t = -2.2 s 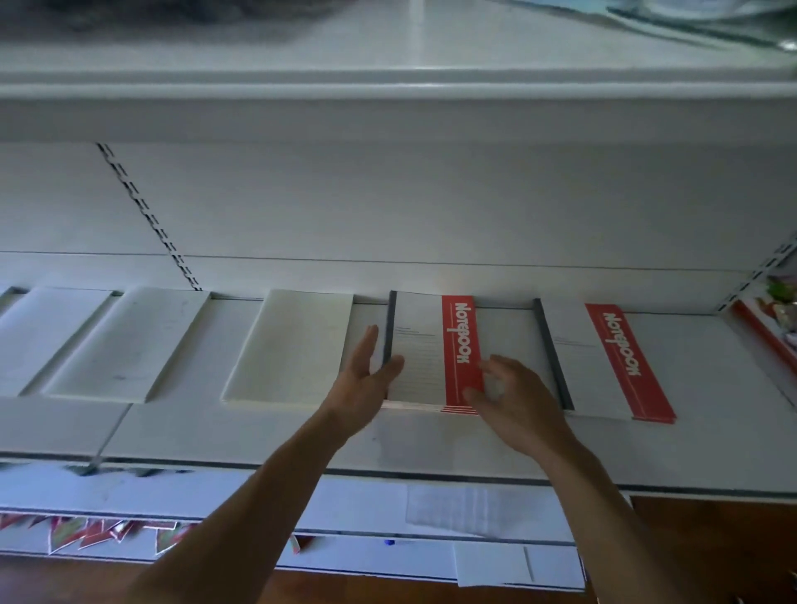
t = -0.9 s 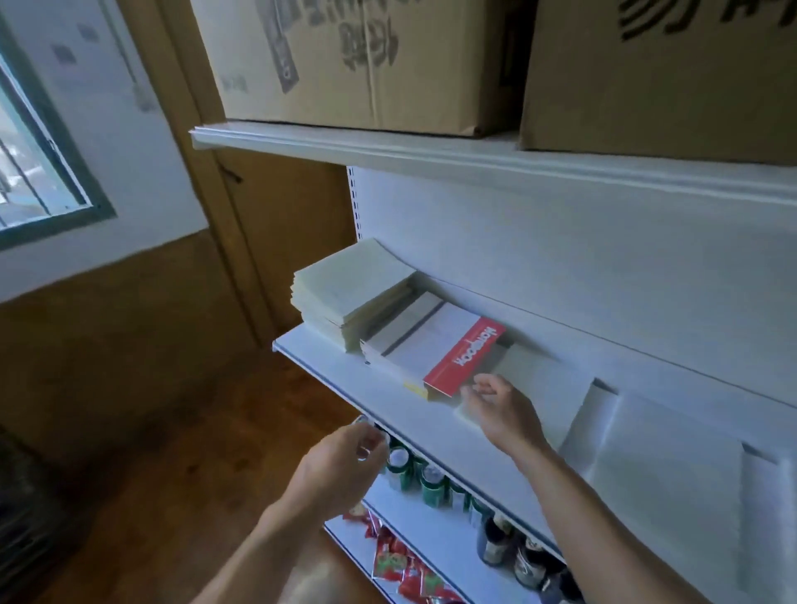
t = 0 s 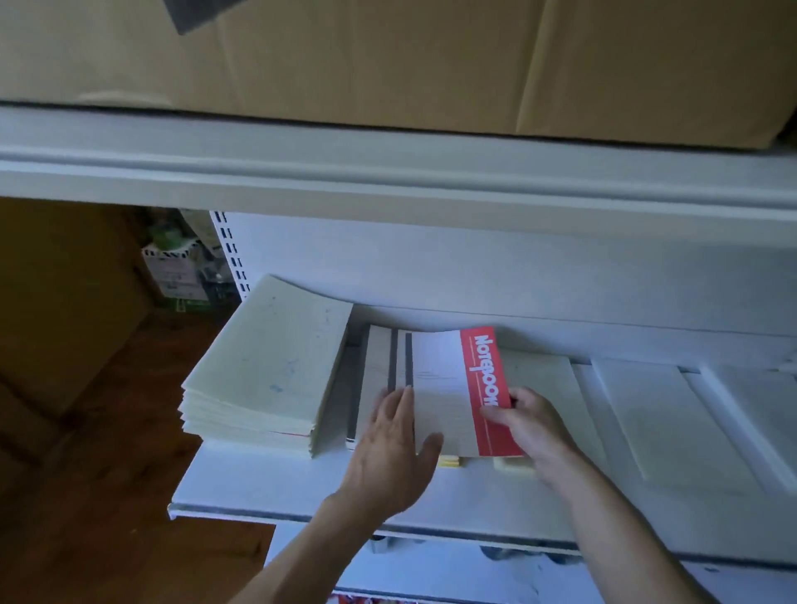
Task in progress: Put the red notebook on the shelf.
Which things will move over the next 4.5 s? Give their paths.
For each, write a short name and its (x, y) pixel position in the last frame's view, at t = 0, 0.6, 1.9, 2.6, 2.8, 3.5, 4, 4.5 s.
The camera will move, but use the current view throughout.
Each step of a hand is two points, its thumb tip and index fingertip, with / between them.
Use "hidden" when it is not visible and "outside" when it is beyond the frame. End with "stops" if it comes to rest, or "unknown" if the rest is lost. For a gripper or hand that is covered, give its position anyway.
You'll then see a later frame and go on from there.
red-striped notebook stack: (455, 391) (586, 418) outside outside outside outside outside outside
left hand: (443, 426)/(422, 387) (543, 411)/(546, 397) outside outside outside outside outside outside
right hand: (480, 408)/(484, 396) (624, 461)/(617, 442) outside outside outside outside outside outside

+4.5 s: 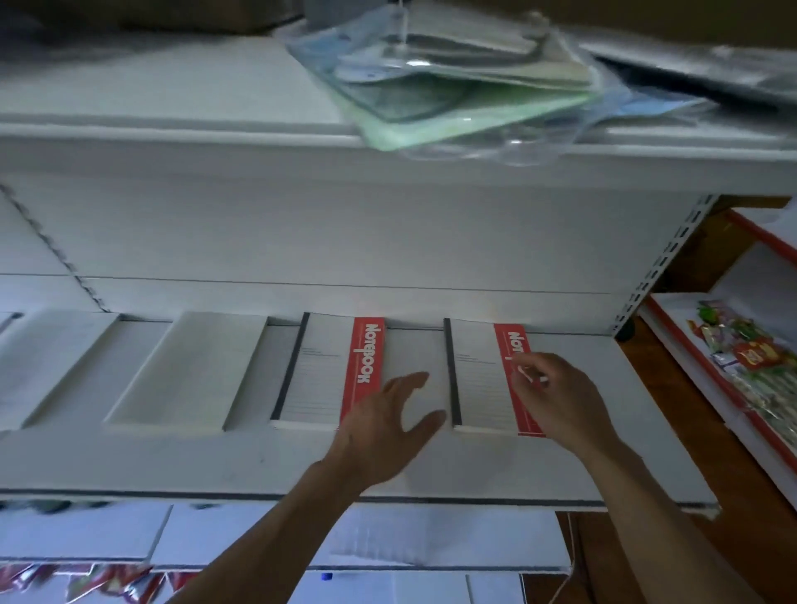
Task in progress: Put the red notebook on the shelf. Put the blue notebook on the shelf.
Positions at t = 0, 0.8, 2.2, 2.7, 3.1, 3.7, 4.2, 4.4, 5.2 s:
blue-striped notebooks: outside outside outside outside outside outside outside (21, 561) (324, 365)
left hand: (443, 409)/(428, 365) outside outside outside outside outside outside (44, 507)/(61, 512) (295, 359)/(298, 351)
right hand: (509, 373)/(510, 358) outside outside outside outside outside outside outside (360, 395)/(368, 392)

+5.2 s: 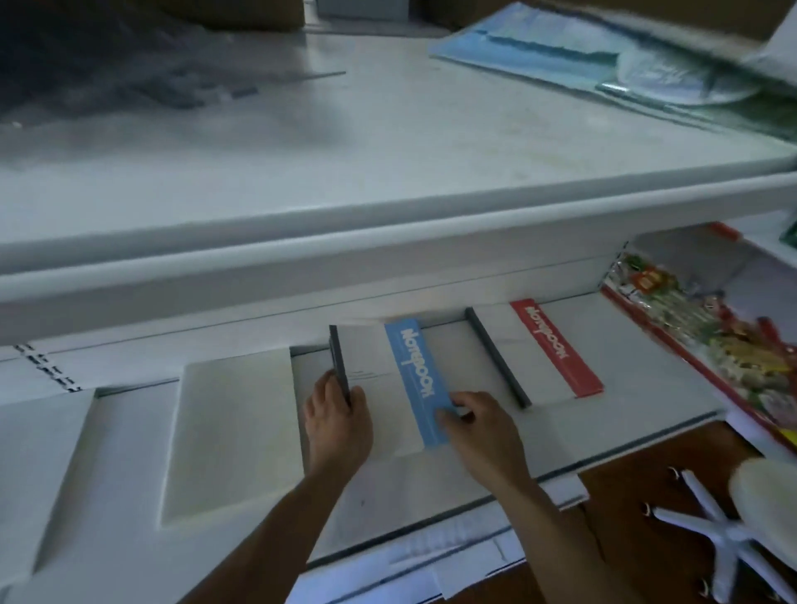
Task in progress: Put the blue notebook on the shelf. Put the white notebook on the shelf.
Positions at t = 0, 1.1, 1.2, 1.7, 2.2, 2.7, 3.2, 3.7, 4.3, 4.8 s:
left hand: (353, 387)/(345, 377) (367, 385)/(347, 365) (366, 386)/(342, 367) (104, 550)/(111, 544) unknown
right hand: (441, 406)/(442, 401) (430, 402)/(440, 368) (437, 397)/(431, 375) (258, 422)/(260, 399) outside outside outside outside outside unknown

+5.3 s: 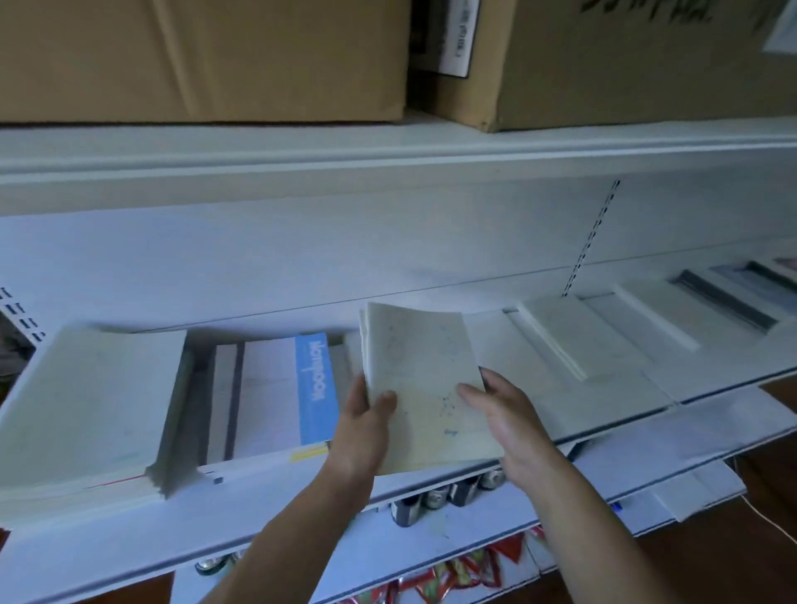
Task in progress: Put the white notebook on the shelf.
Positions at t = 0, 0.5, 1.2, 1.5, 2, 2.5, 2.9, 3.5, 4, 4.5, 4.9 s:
white speckled notebooks: (426, 386) (400, 365) (400, 370) stops
white speckled notebooks: (90, 405) (90, 405) (90, 405) (90, 405) (90, 405) (90, 405) (90, 405) (135, 395) (150, 391) (157, 390) (159, 389)
left hand: (387, 393)/(391, 369) (381, 383)/(368, 373) (401, 364)/(355, 342) (389, 375)/(350, 356) (398, 430)/(353, 372) (421, 421)/(384, 368) (232, 414)/(218, 402) (100, 469)/(63, 410) (87, 449)/(50, 394) (117, 414)/(98, 395) (104, 405)/(75, 380)
right hand: (458, 391)/(448, 376) (442, 366)/(429, 354) (434, 375)/(433, 338) (435, 378)/(425, 343) (433, 374)/(430, 347) (421, 352)/(412, 335) (280, 357)/(271, 347) (138, 391)/(157, 396) (171, 393)/(171, 389) (182, 390)/(179, 380) (186, 384)/(189, 370)

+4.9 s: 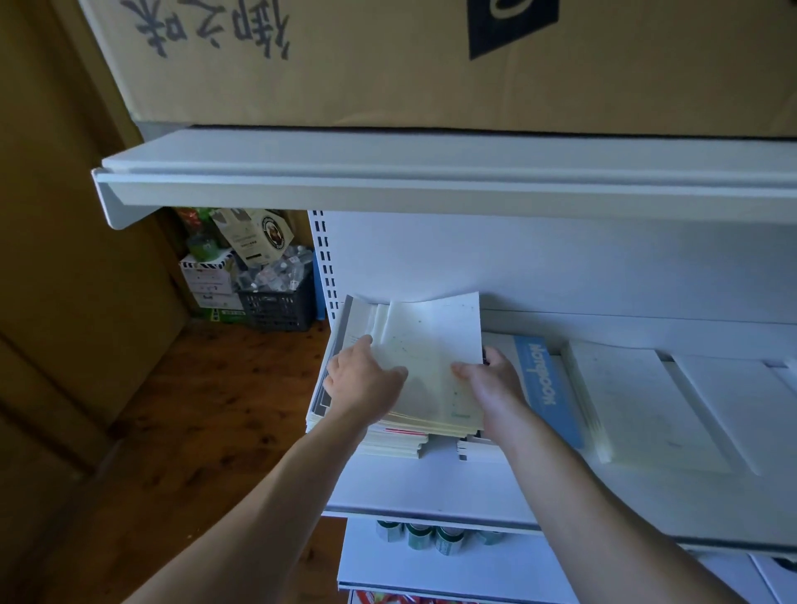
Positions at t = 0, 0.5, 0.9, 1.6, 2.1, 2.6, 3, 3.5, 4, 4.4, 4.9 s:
white speckled notebooks: (426, 361) (451, 331) (564, 352) (789, 396) (770, 413) (760, 414) (756, 414) (754, 414) (748, 409) stops
left hand: (401, 365)/(372, 338) (420, 334)/(420, 328) (537, 359)/(546, 340) (780, 400)/(777, 373) (773, 417)/(729, 373) (793, 410)/(727, 375) (789, 403)/(747, 373) (757, 391)/(705, 395) outside/(769, 368) (638, 395)/(608, 375) (427, 407)/(379, 363)
right hand: (455, 363)/(458, 351) (474, 336)/(481, 319) (599, 362)/(591, 340) outside outside outside outside outside outside (645, 367)/(615, 345) (457, 373)/(477, 377)

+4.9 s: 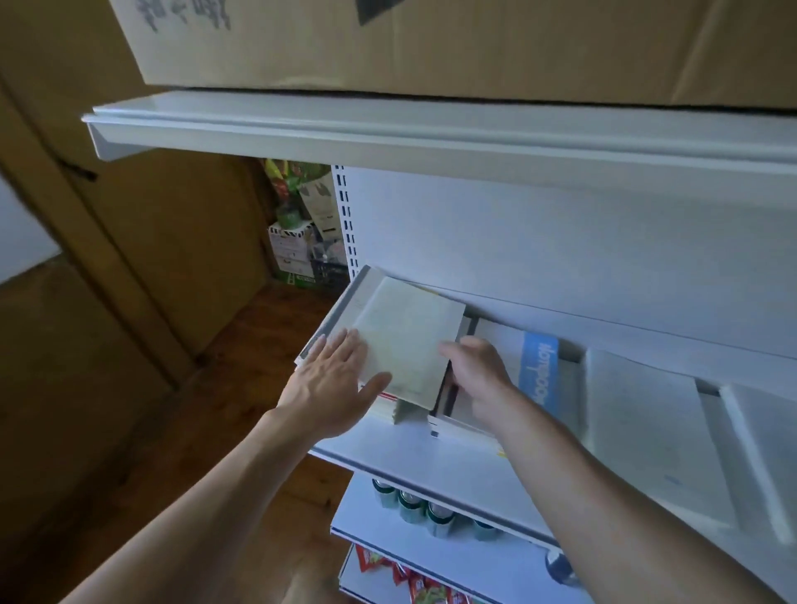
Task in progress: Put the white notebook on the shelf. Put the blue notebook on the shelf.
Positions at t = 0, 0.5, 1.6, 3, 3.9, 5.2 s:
white speckled notebook: (405, 339) (457, 348) (693, 411) outside outside outside
left hand: (391, 371)/(366, 327) (395, 349)/(393, 325) (627, 434)/(656, 414) outside (502, 392)/(486, 372) (492, 360)/(466, 342)
right hand: (435, 350)/(452, 357) (455, 353)/(457, 341) (766, 462)/(766, 445) outside (547, 391)/(538, 385) (556, 390)/(551, 375)

